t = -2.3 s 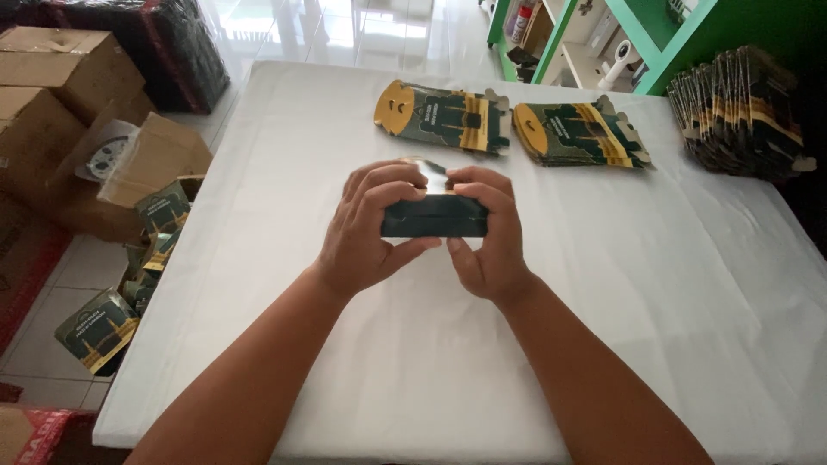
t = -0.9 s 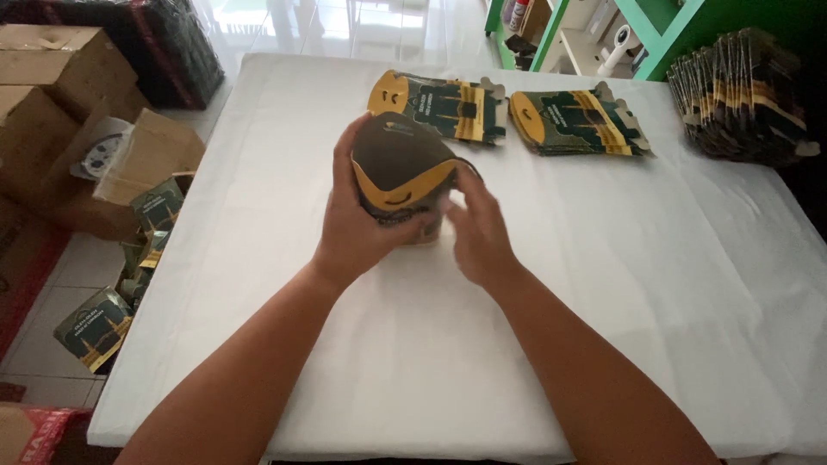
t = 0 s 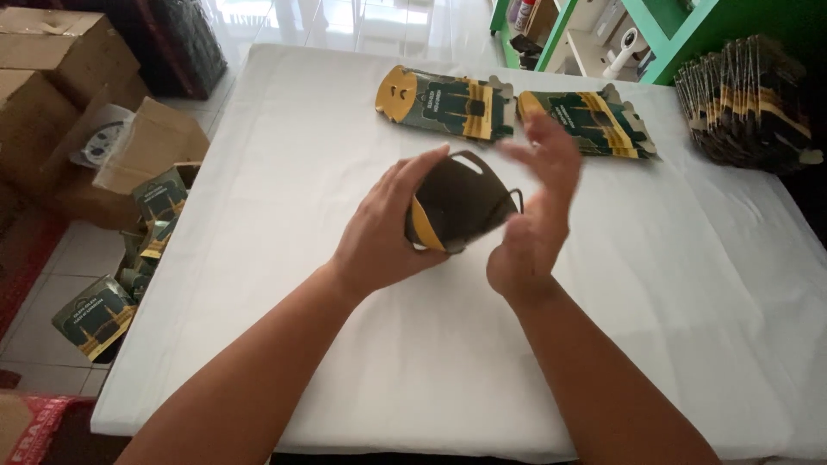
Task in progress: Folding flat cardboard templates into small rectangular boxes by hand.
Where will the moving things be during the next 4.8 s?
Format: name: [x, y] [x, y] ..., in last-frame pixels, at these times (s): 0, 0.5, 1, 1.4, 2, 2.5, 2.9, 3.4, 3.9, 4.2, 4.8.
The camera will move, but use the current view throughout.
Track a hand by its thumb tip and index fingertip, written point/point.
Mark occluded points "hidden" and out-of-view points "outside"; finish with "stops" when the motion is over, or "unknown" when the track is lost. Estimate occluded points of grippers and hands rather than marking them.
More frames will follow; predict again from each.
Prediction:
green and yellow cardboard gift box: [457, 203] [427, 176] [429, 177] [426, 184] [425, 192] [426, 192] [430, 191] [428, 198] [423, 207] [435, 205] [432, 171]
left hand: [453, 245]/[442, 144] [464, 226]/[397, 116] [464, 231]/[398, 118] [431, 206]/[419, 161] [407, 182]/[392, 161] [405, 182]/[392, 158] [408, 180]/[395, 127] [412, 181]/[404, 164] [428, 186]/[429, 182] [417, 180]/[419, 175] [411, 221]/[394, 199]
right hand: [522, 223]/[497, 153] [484, 174]/[481, 168] [468, 196]/[465, 167] [461, 190]/[465, 159] [456, 188]/[471, 159] [457, 185]/[473, 155] [458, 186]/[483, 140] [456, 184]/[469, 175] [427, 204]/[424, 169] [477, 198]/[471, 174] [445, 199]/[509, 140]

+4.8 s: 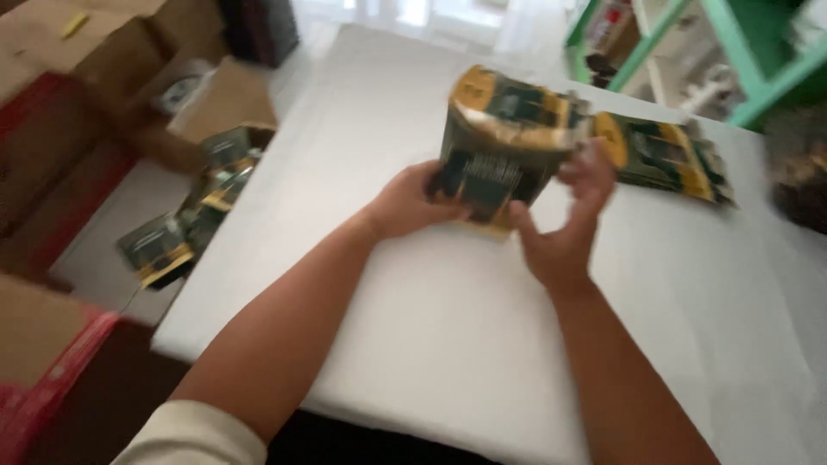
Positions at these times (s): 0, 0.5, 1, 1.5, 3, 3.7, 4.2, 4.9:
green and yellow cardboard gift box: [498, 171] [165, 120] hidden hidden hidden hidden hidden hidden
green and yellow cardboard gift box: [523, 101] [523, 101] [523, 101] [523, 101] [486, 184] [496, 172] [494, 175] [505, 185]
left hand: [466, 215]/[453, 190] [138, 129]/[119, 112] [174, 129]/[183, 135] [484, 188]/[479, 161] [451, 141]/[466, 134] [504, 182]/[487, 132] [535, 245]/[494, 110] [501, 208]/[491, 154]
right hand: [509, 199]/[590, 152] [504, 209]/[547, 152] [489, 219]/[508, 171] [492, 210]/[505, 217] [565, 176]/[539, 156] [523, 189]/[540, 149] [485, 209]/[513, 136] [525, 205]/[540, 167]

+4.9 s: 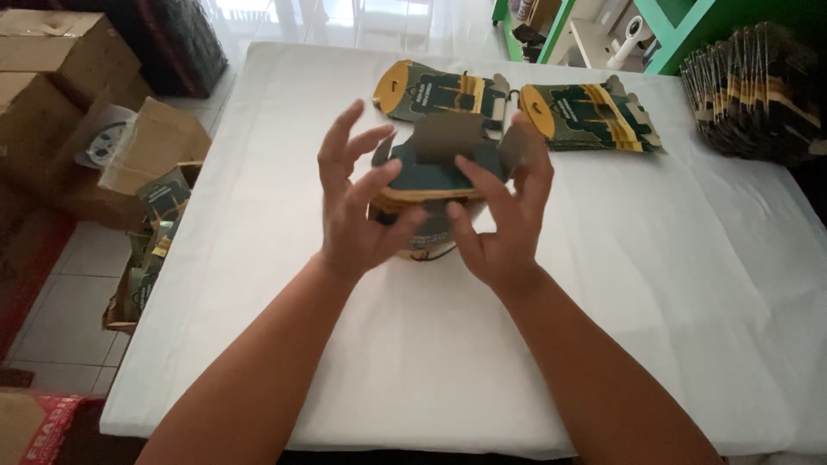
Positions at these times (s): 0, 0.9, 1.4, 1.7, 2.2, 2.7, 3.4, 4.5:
green and yellow cardboard gift box: [433, 185] [434, 187] [428, 201] [427, 202] [432, 161] [440, 158] [435, 154] [442, 162]
left hand: [426, 212]/[398, 163] [393, 191]/[404, 172] [404, 191]/[441, 178] [436, 248]/[437, 174] [440, 207]/[435, 185] [430, 206]/[429, 182] [423, 212]/[409, 154] [444, 218]/[443, 188]
right hand: [453, 202]/[458, 162] [474, 213]/[467, 171] [459, 233]/[479, 195] [437, 232]/[447, 205] [425, 215]/[432, 185] [445, 197]/[437, 178] [414, 221]/[450, 194] [443, 219]/[450, 192]

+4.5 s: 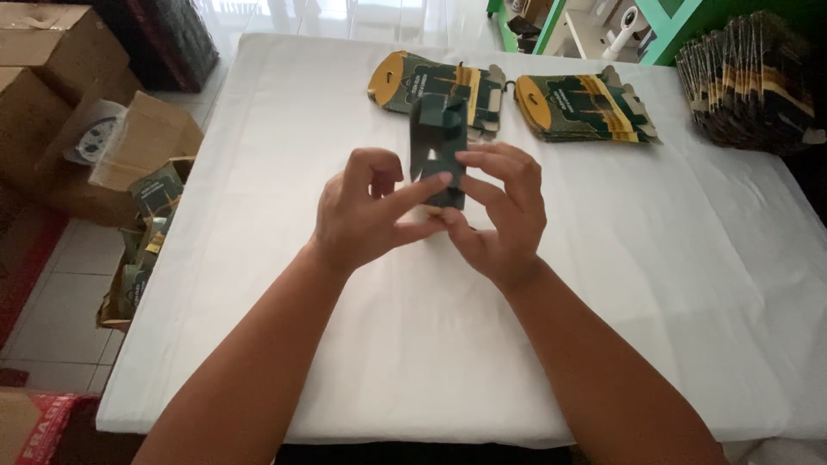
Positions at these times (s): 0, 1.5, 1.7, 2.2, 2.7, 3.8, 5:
green and yellow cardboard gift box: [438, 152] [439, 147] [455, 172] [451, 174] [456, 176] [429, 174] [414, 162]
left hand: [441, 209]/[440, 178] [409, 170]/[402, 152] [426, 187]/[434, 173] [428, 197]/[402, 196] [434, 203]/[404, 202] [431, 190]/[434, 159] [427, 175]/[421, 169]
right hand: [440, 209]/[447, 182] [479, 184]/[495, 140] [443, 184]/[457, 171] [447, 173]/[455, 177] [445, 184]/[464, 190] [445, 187]/[443, 154] [440, 185]/[437, 162]

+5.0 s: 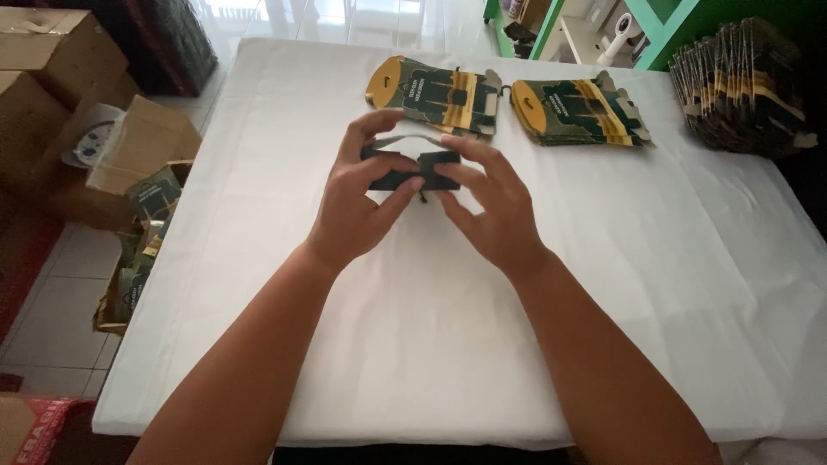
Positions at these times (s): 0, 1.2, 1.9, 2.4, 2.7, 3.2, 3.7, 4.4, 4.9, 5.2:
green and yellow cardboard gift box: [411, 165] [417, 169] [427, 183] [424, 172] [427, 163] [424, 182] [430, 184] [443, 114] [421, 160] [448, 188]
left hand: [423, 179]/[418, 173] [445, 236]/[411, 127] [442, 227]/[419, 183] [447, 225]/[413, 168] [424, 217]/[371, 109] [430, 215]/[407, 143] [445, 222]/[414, 167] [427, 185]/[388, 142] [461, 221]/[395, 112] [442, 235]/[429, 137]
right hand: [436, 188]/[433, 166] [414, 240]/[439, 165] [445, 186]/[457, 157] [422, 231]/[450, 145] [441, 196]/[460, 145] [434, 221]/[451, 150] [439, 213]/[455, 175] [477, 150]/[473, 142] [459, 170]/[465, 133] [556, 160]/[500, 133]

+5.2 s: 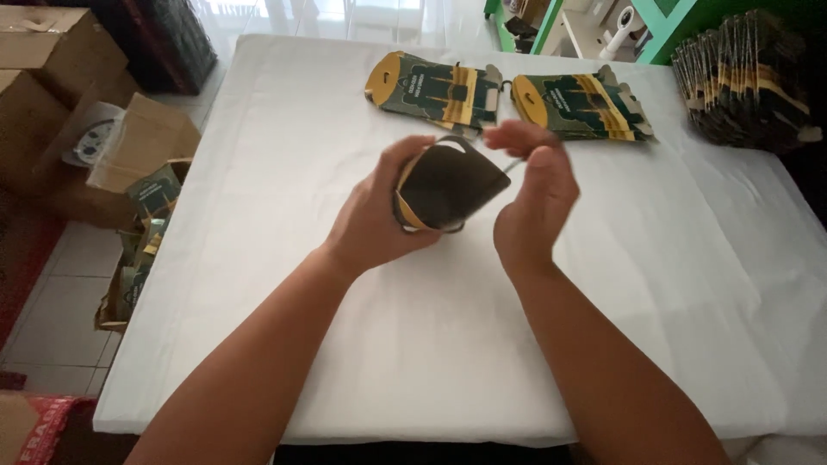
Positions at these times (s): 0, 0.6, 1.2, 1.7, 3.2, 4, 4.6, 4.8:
green and yellow cardboard gift box: [446, 185] [433, 177] [424, 171] [426, 171] [426, 179] [391, 117] [114, 188] hidden
left hand: [441, 232]/[427, 133] [454, 225]/[413, 121] [406, 173]/[404, 156] [403, 165]/[398, 153] [422, 174]/[422, 155] [372, 168]/[342, 125] [36, 156]/outside [132, 130]/[109, 126]
right hand: [555, 156]/[499, 129] [476, 199]/[470, 163] [451, 178]/[457, 141] [451, 173]/[463, 138] [426, 185]/[427, 144] [449, 186]/[502, 115] [437, 201]/[451, 149] [442, 205]/[446, 167]

